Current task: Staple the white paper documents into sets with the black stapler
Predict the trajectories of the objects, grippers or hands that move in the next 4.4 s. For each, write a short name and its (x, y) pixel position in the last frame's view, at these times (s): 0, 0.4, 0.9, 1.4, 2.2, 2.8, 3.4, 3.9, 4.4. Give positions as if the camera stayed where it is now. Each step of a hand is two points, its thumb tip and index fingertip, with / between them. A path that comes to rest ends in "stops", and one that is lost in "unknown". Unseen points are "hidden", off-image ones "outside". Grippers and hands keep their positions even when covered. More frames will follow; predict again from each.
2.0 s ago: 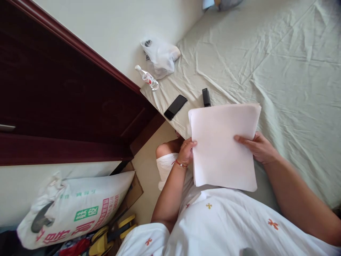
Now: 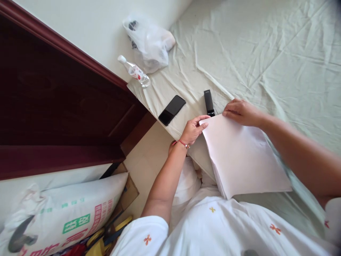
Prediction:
stack of white paper documents: (242, 156) (244, 158) (244, 158) (244, 158) (239, 149) (250, 154) (250, 148) (248, 145) (246, 143)
left hand: (211, 123)/(210, 118) (212, 122)/(211, 119) (211, 123)/(207, 124) (211, 122)/(207, 125) (219, 137)/(216, 137) (238, 172)/(235, 159) (208, 117)/(205, 121) (208, 114)/(204, 112) (201, 115)/(209, 103)
right hand: (223, 113)/(224, 118) (224, 115)/(225, 118) (223, 119)/(226, 119) (224, 118)/(223, 118) (222, 108)/(220, 113) (221, 106)/(226, 113) (218, 110)/(219, 115) (218, 108)/(219, 112) (220, 106)/(221, 110)

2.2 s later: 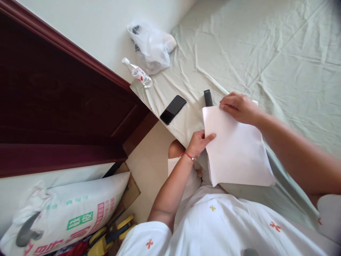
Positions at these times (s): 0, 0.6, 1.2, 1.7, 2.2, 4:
stack of white paper documents: (237, 146) (248, 151) (249, 145) (247, 143) (245, 141) (229, 136)
left hand: (217, 134)/(216, 135) (236, 168)/(234, 157) (207, 116)/(205, 120) (207, 113)/(204, 111) (201, 114)/(208, 102) (204, 132)/(203, 143)
right hand: (221, 107)/(219, 112) (219, 105)/(225, 112) (217, 109)/(219, 114) (218, 107)/(219, 112) (219, 105)/(221, 110) (243, 123)/(238, 123)

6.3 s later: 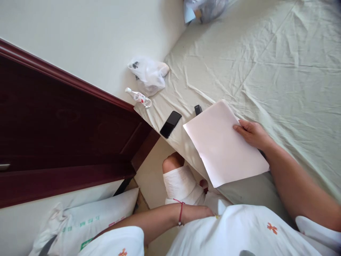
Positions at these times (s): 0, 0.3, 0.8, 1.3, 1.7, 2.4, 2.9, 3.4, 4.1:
stack of white paper documents: (224, 144) (224, 145) (226, 144) (229, 142) (231, 145) stops
right hand: (231, 126)/(243, 132) (231, 127)/(242, 132) (233, 126)/(245, 132) (239, 124)/(238, 130) (236, 126)/(246, 133) stops

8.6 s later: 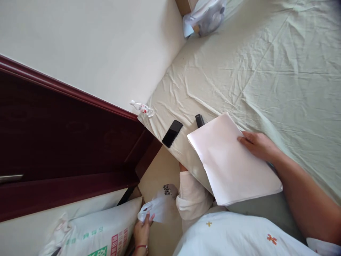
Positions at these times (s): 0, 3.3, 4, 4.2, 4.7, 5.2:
right hand: (238, 138)/(247, 144) (237, 138)/(248, 143) (237, 138)/(247, 143) (236, 139)/(247, 143) (234, 140)/(246, 144) (238, 139)/(238, 140)

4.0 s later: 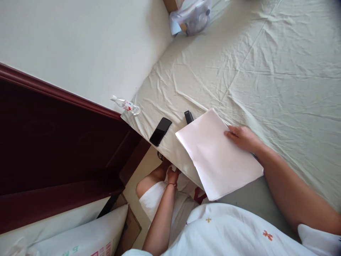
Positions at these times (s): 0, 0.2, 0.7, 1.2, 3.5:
stack of white paper documents: (218, 155) (217, 157) (218, 156) (219, 153) (204, 163)
right hand: (225, 132)/(234, 136) (224, 133)/(234, 137) (222, 134)/(233, 137) (226, 132)/(226, 134) (235, 142)/(233, 137)

